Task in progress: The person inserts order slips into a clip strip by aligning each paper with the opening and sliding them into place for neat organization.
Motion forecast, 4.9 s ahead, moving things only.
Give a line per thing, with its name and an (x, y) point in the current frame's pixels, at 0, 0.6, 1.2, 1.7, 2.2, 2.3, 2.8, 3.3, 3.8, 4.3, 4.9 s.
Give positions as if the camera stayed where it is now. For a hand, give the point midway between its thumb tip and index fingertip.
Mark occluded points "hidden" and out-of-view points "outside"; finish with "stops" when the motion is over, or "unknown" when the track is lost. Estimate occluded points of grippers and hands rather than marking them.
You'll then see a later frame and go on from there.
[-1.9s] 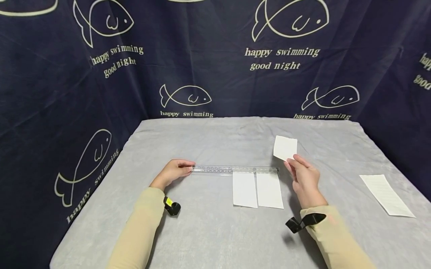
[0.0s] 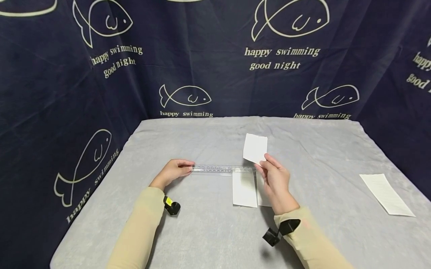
white paper order slip: (255, 149) (247, 151) (234, 155) (222, 162) (213, 166) (213, 167) (206, 172) (200, 181) (197, 187) (198, 187) (199, 184)
right hand: (267, 159) (257, 163) (244, 168) (233, 173) (224, 177) (223, 177) (217, 182) (211, 190) (208, 196) (209, 196) (211, 194)

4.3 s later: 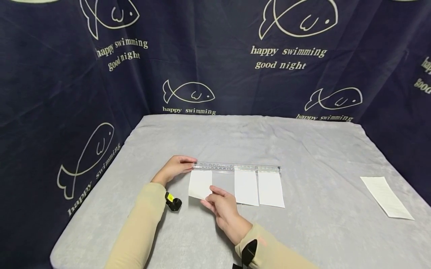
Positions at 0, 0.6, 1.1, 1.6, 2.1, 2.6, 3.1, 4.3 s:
white paper order slip: (201, 185) (202, 182) (202, 180) (201, 179) (203, 178) (204, 177) (206, 177) (207, 178)
right hand: (212, 194) (213, 192) (214, 189) (212, 187) (214, 186) (215, 185) stops

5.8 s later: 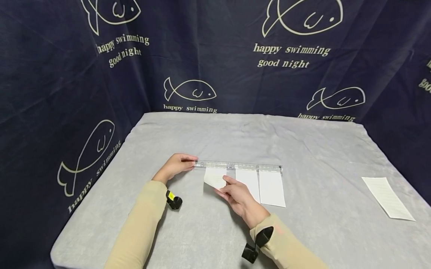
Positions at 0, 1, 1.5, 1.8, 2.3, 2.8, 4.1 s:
white paper order slip: (215, 178) (220, 178) (222, 178) (223, 179) (222, 179) (222, 181) (223, 183)
right hand: (225, 185) (230, 186) (232, 187) (233, 186) (235, 185) (239, 189) (246, 198)

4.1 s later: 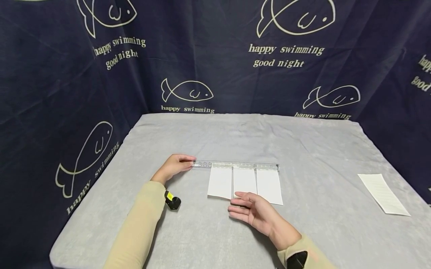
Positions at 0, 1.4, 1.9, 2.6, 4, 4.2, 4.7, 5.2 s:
right hand: (243, 197) (252, 189) (261, 189) (273, 185) (297, 180) (298, 179) (305, 178) (310, 178)

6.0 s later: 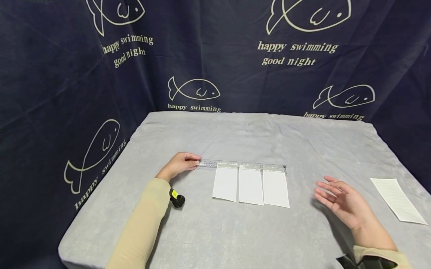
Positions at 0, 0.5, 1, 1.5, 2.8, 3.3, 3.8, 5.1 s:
right hand: (333, 180) (342, 180) (347, 180) (352, 180) (369, 179) (374, 178) (381, 180) (400, 185)

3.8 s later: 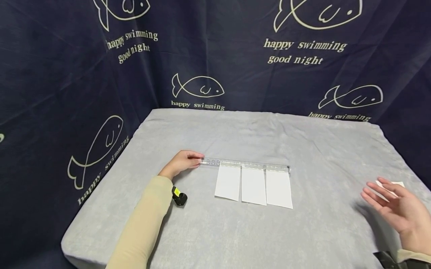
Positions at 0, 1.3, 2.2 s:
right hand: (388, 183) (408, 189) unknown

